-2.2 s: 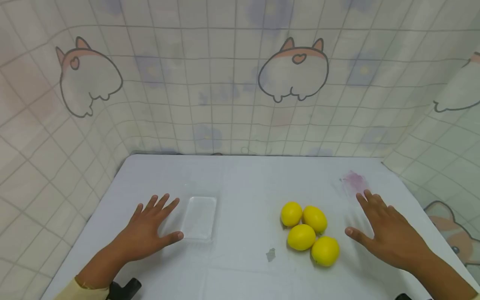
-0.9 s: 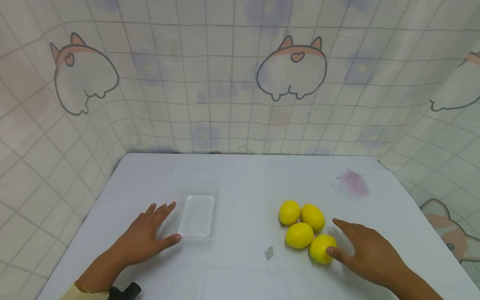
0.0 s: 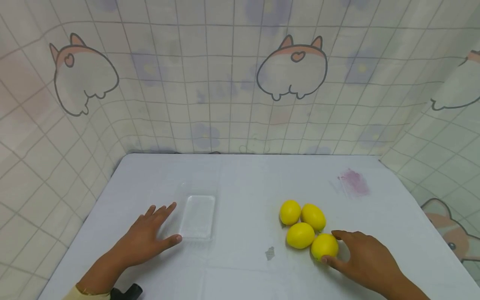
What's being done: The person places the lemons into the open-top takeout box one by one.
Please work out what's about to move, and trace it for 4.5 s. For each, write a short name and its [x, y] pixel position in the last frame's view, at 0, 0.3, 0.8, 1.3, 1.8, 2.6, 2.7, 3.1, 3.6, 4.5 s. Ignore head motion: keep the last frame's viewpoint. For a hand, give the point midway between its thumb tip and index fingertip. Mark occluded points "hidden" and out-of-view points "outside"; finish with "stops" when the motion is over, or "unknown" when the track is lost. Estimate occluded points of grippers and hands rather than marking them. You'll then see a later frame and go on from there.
yellow lemon: [324, 247] [324, 247] [324, 247] [326, 246] [329, 235] [316, 218] [316, 218] [311, 214] [302, 211] [277, 205]
right hand: [322, 244] [321, 244] [319, 244] [320, 242] [323, 230] [313, 214] [312, 213] [308, 210] [299, 206] [274, 203]

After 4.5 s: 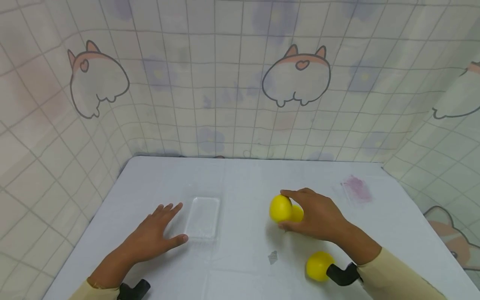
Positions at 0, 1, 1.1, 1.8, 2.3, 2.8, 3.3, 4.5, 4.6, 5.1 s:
yellow lemon: [281, 208] [259, 206] [257, 206] [241, 208] [231, 209] [220, 210] [211, 211] [195, 218] [194, 219] [190, 223]
right hand: [277, 206] [257, 204] [254, 204] [240, 205] [229, 206] [219, 206] [211, 208] [195, 214] stops

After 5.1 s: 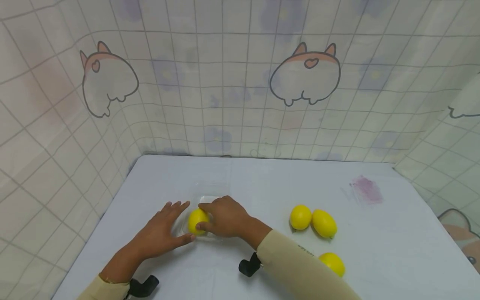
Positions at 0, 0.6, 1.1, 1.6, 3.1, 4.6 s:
right hand: [200, 214] [201, 212] [212, 211] [229, 211] [279, 218] [322, 219]

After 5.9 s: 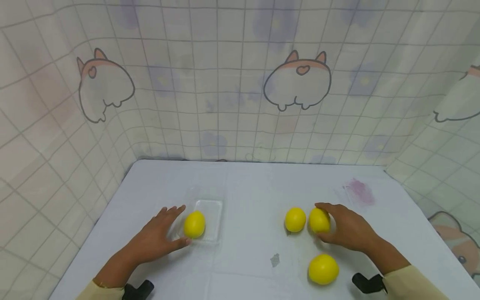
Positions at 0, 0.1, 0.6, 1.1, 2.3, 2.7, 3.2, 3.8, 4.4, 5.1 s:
yellow lemon: [319, 221] [319, 219] [308, 211] [291, 205] [251, 205] [243, 208] [233, 209] [221, 212] [213, 216] [211, 220]
right hand: [312, 217] [312, 215] [302, 209] [286, 204] [247, 204] [239, 205] [230, 207] [218, 210] [210, 213] [208, 211]

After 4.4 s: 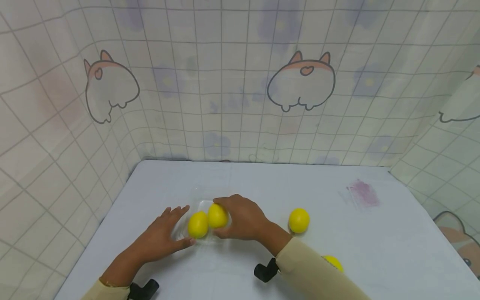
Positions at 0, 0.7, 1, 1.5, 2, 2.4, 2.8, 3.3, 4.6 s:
right hand: [214, 213] [212, 211] [214, 214] [216, 218] [222, 214] [232, 211] [246, 208] [263, 207] [293, 214]

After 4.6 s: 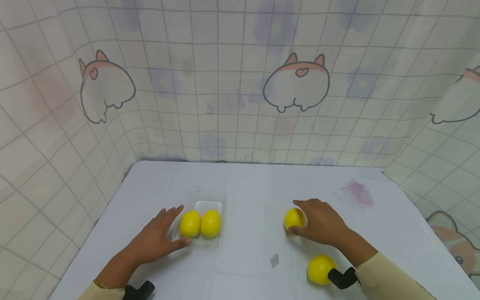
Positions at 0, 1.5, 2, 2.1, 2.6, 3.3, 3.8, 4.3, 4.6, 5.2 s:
yellow lemon: [293, 220] [291, 220] [284, 213] [282, 212] [272, 206] [257, 201] [250, 199] [242, 197] [238, 196] [231, 196]
right hand: [289, 214] [288, 217] [281, 211] [279, 209] [268, 203] [254, 199] [247, 197] [240, 195] [236, 194] [228, 193]

